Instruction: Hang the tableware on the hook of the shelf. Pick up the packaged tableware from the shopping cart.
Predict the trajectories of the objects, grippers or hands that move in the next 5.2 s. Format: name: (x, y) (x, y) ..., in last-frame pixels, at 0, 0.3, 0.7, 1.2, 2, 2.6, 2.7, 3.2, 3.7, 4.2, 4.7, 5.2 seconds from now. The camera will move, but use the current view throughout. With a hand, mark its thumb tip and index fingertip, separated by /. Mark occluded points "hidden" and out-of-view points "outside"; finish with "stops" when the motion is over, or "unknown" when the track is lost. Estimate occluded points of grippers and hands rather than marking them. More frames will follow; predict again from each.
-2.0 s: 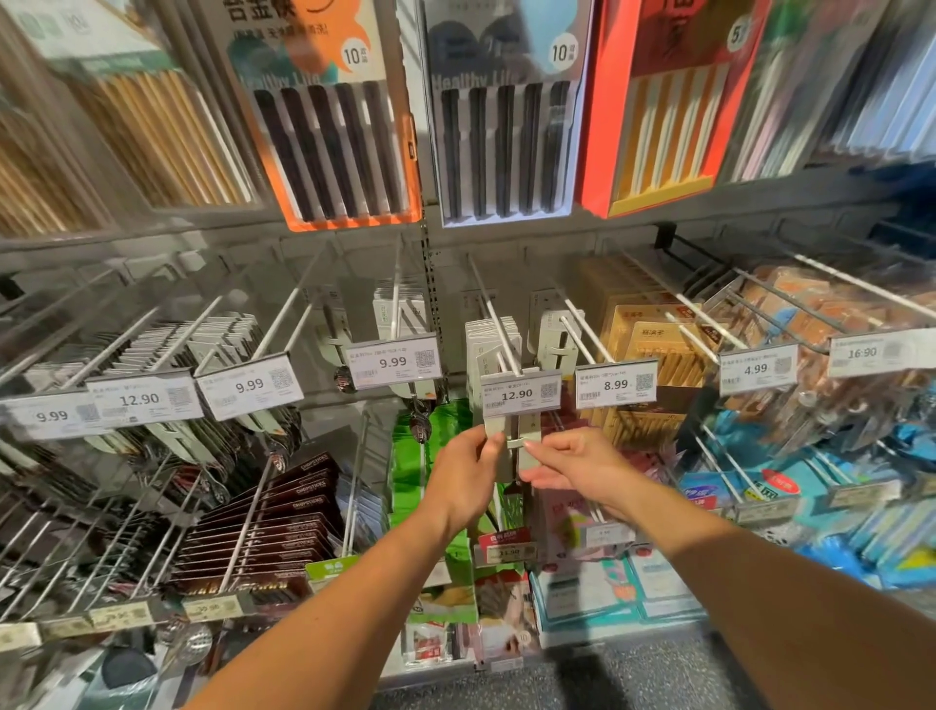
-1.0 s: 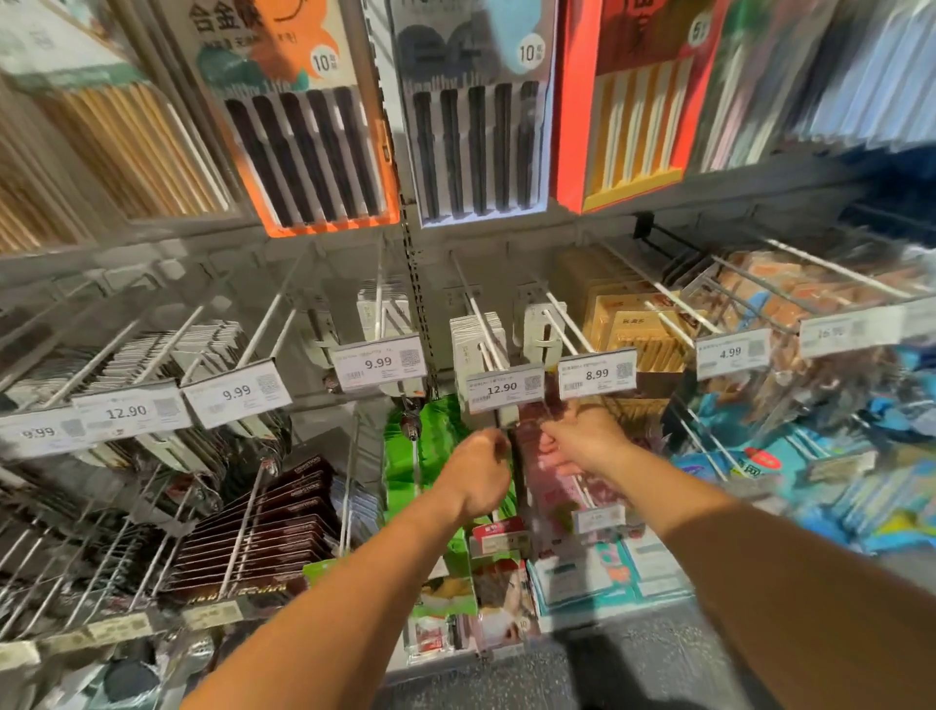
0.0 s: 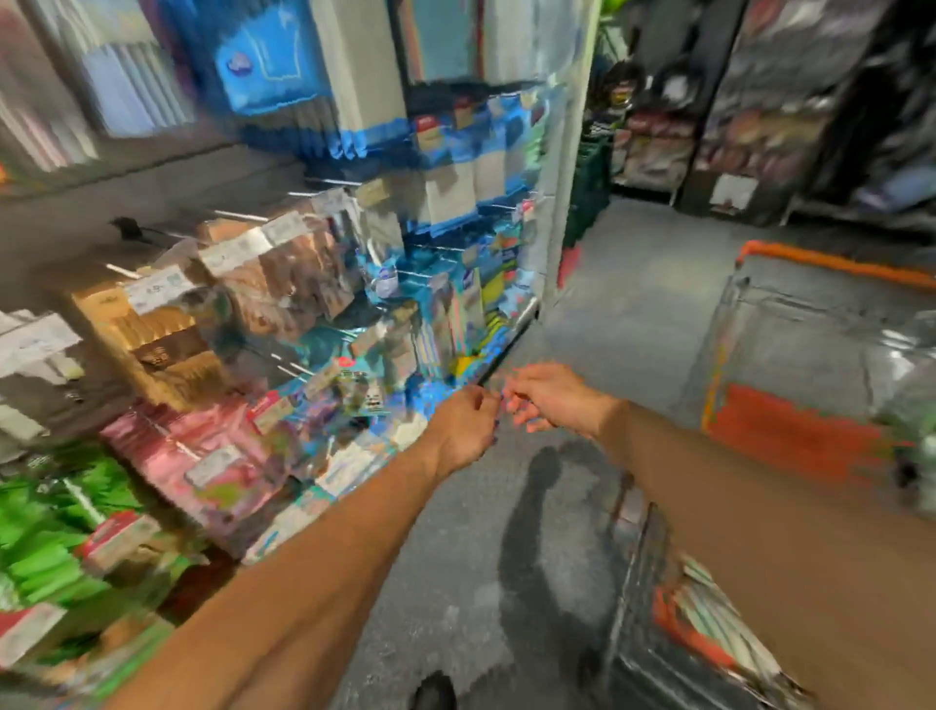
fork on white card: hidden hidden hidden (806, 515) (777, 534) (803, 547) (805, 548) (800, 543) (834, 539) (824, 480) (847, 421) (809, 383)
fork on white card: hidden hidden hidden hidden hidden hidden hidden hidden (809, 537) (802, 473) (816, 409) (778, 373)
small spoon on white card: hidden hidden hidden hidden hidden hidden hidden hidden hidden (789, 459) (796, 393) (760, 357)
small spoon on white card: hidden hidden hidden hidden hidden hidden hidden hidden hidden (779, 452) (782, 383) (745, 342)
left hand: (497, 396)/(503, 419) (640, 390)/(643, 414) (779, 459)/(771, 473) (761, 525)/(759, 537) (744, 531)/(745, 530) (755, 542)/(752, 539) (755, 542)/(750, 538) (754, 545)/(749, 543) (758, 541)/(751, 542) (808, 467)/(823, 489) (829, 403)/(811, 413) (774, 361)/(790, 366)
right hand: (512, 386)/(513, 396) (658, 390)/(656, 400) (812, 477)/(806, 491) (827, 572)/(816, 579) (750, 547)/(805, 560) (778, 565)/(832, 569) (780, 567)/(831, 567) (789, 565)/(807, 568) (815, 549)/(821, 562) (816, 481)/(799, 486) (848, 408)/(822, 412) (804, 375)/(786, 382)

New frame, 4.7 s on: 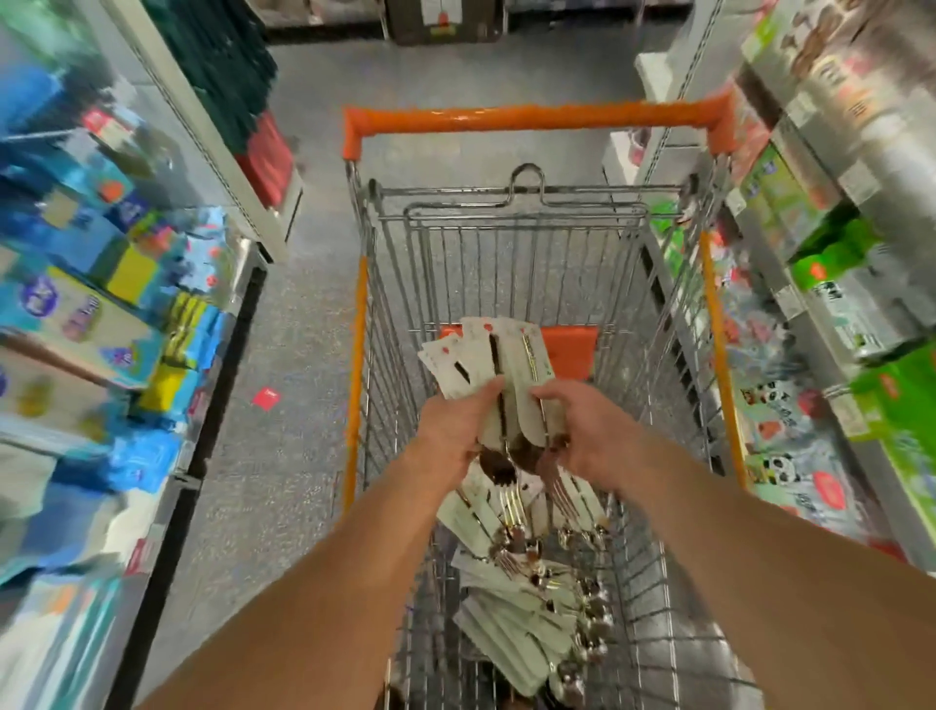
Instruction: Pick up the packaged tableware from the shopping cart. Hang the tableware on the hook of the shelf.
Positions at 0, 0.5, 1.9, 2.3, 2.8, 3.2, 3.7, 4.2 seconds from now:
fork on white card: (535, 398) (445, 410) hidden hidden hidden hidden hidden hidden
fork on white card: (497, 395) (366, 450) hidden hidden hidden hidden hidden hidden
small spoon on white card: (468, 381) (352, 405) hidden hidden hidden hidden hidden hidden
small spoon on white card: (446, 373) (317, 390) hidden hidden hidden hidden hidden hidden
left hand: (507, 384)/(497, 397) (380, 398)/(405, 397) unknown
right hand: (527, 388)/(507, 393) (415, 429)/(412, 425) unknown

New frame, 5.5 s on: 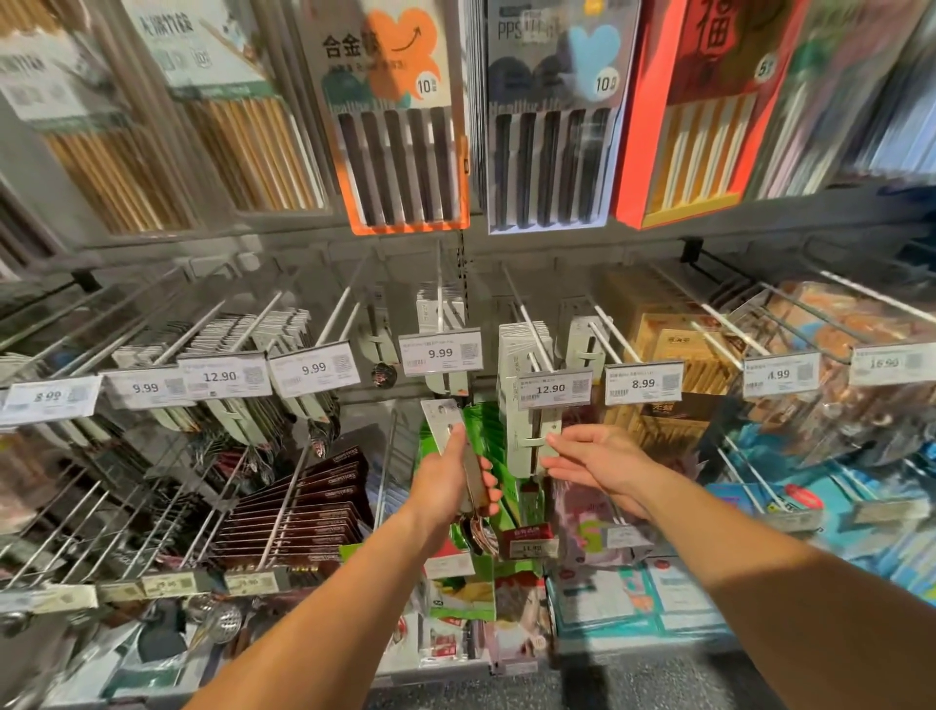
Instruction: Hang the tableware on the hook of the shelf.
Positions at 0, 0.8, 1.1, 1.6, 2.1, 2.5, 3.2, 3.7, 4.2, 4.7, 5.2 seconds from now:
fork on white card: (532, 436) (537, 425) (532, 394) (538, 379) stops
small spoon on white card: (456, 457) (485, 452) (487, 460) (558, 487) (618, 480) (629, 431) (614, 414) (596, 343) stops
small spoon on white card: (445, 447) (474, 442) (476, 454) (531, 469) (574, 470) (582, 467) (591, 465) (609, 456) (628, 436) stops
left hand: (462, 424)/(491, 468) (483, 423)/(514, 462) (490, 436)/(510, 470) (565, 460)/(551, 500) (583, 435)/(594, 474) (578, 424)/(603, 463) (604, 426)/(592, 463) (620, 458)/(620, 460) (620, 444)/(624, 443) (617, 436)/(631, 460) (612, 438)/(617, 461)
right hand: (544, 440)/(548, 437) (573, 431)/(572, 422) (559, 428)/(596, 417) (562, 496)/(564, 500) (628, 482)/(618, 480) (638, 433)/(641, 427) (649, 419)/(643, 403) (622, 440)/(613, 439) (643, 425)/(640, 414) stops

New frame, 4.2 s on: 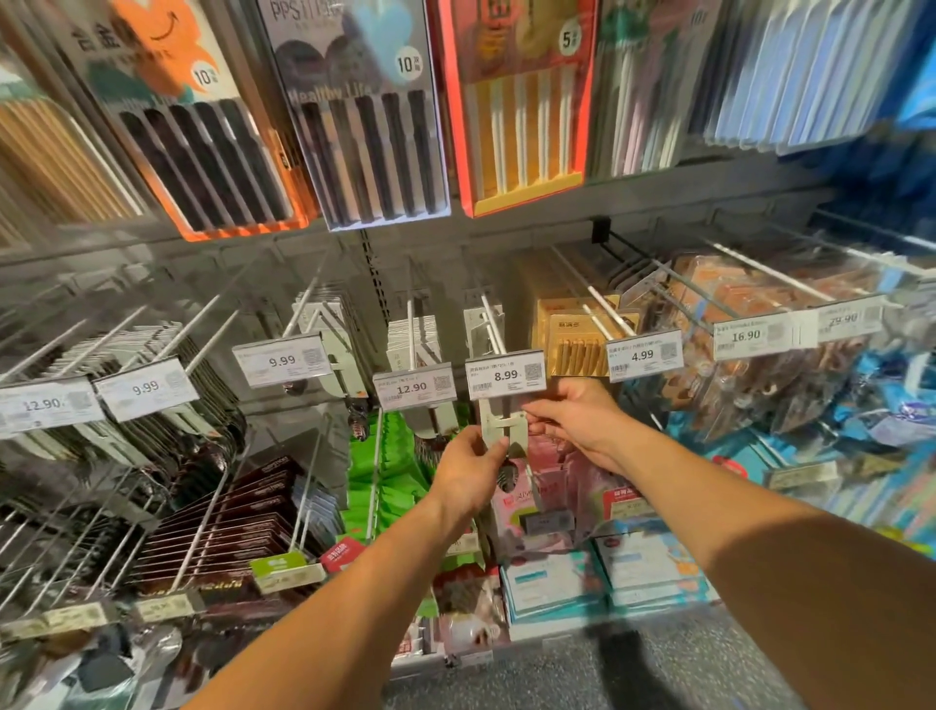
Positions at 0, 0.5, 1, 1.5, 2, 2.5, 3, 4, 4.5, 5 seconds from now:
small spoon on white card: (505, 429) (504, 425) (505, 422) (504, 419) (505, 424) (496, 422) (495, 411) (489, 366) (487, 348) (487, 348)
left hand: (503, 436)/(508, 436) (501, 429)/(515, 452) (499, 431)/(506, 453) (495, 414)/(500, 444) (499, 426)/(502, 454) (490, 427)/(482, 461) (488, 417)/(482, 449) (494, 459)/(496, 472) (474, 455)/(477, 468) (542, 504)/(537, 517)
right hand: (524, 416)/(522, 405) (525, 414)/(520, 396) (523, 420)/(520, 403) (526, 397)/(519, 388) (526, 407)/(519, 395) (510, 389)/(509, 377) (513, 385)/(509, 369) unknown

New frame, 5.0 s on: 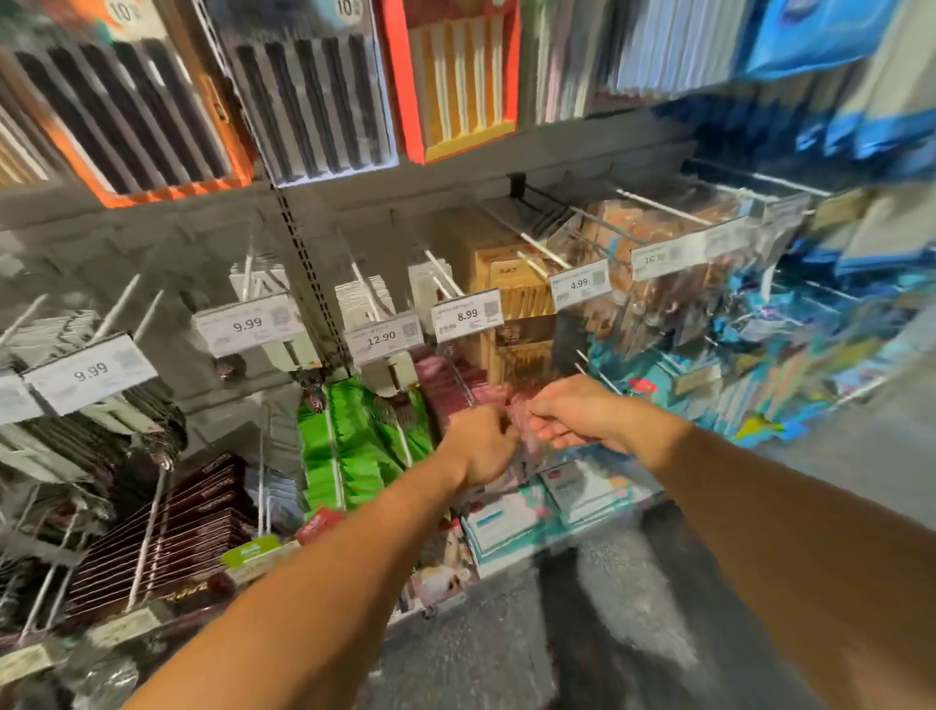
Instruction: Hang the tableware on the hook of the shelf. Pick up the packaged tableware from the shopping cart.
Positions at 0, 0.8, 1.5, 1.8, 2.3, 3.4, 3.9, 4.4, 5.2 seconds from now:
left hand: (513, 424)/(509, 438) outside outside outside outside outside outside outside outside
right hand: (525, 408)/(526, 416) outside outside outside outside outside outside outside outside

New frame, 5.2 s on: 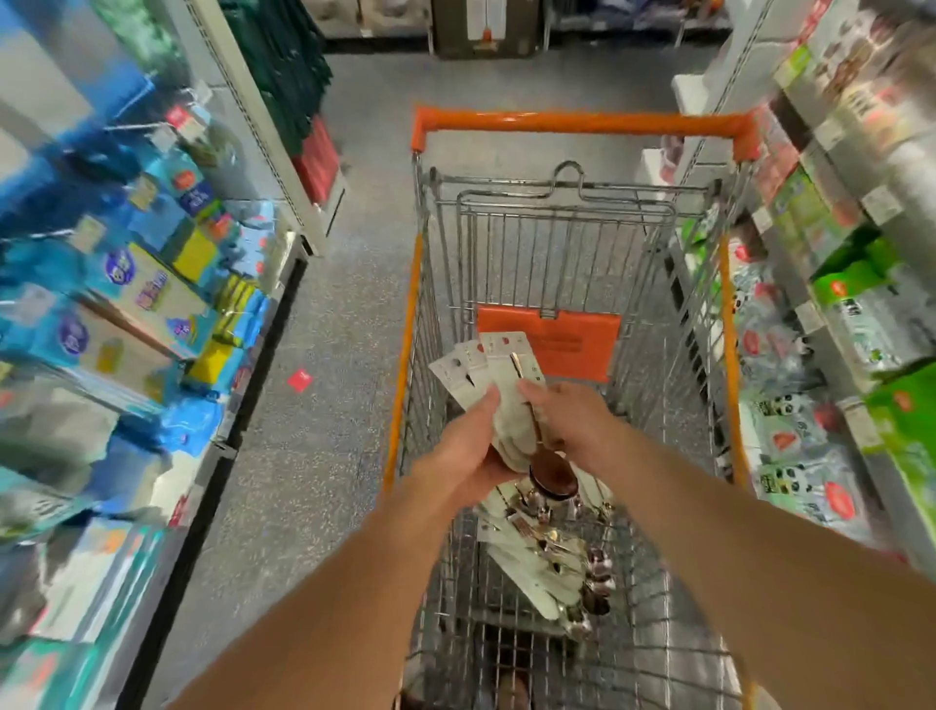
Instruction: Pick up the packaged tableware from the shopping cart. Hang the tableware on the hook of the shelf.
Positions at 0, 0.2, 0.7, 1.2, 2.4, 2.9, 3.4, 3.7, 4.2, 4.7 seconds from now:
large spoon on white card: (524, 403) (476, 400) (133, 566) outside hidden hidden hidden hidden hidden hidden
bunch of carded large spoons: (487, 398) (443, 388) (77, 561) outside hidden hidden hidden hidden hidden hidden
left hand: (493, 385)/(528, 411) (465, 383)/(489, 400) (69, 525)/(157, 490) outside unknown
right hand: (511, 382)/(520, 404) (461, 373)/(482, 390) (102, 552)/(128, 526) outside unknown

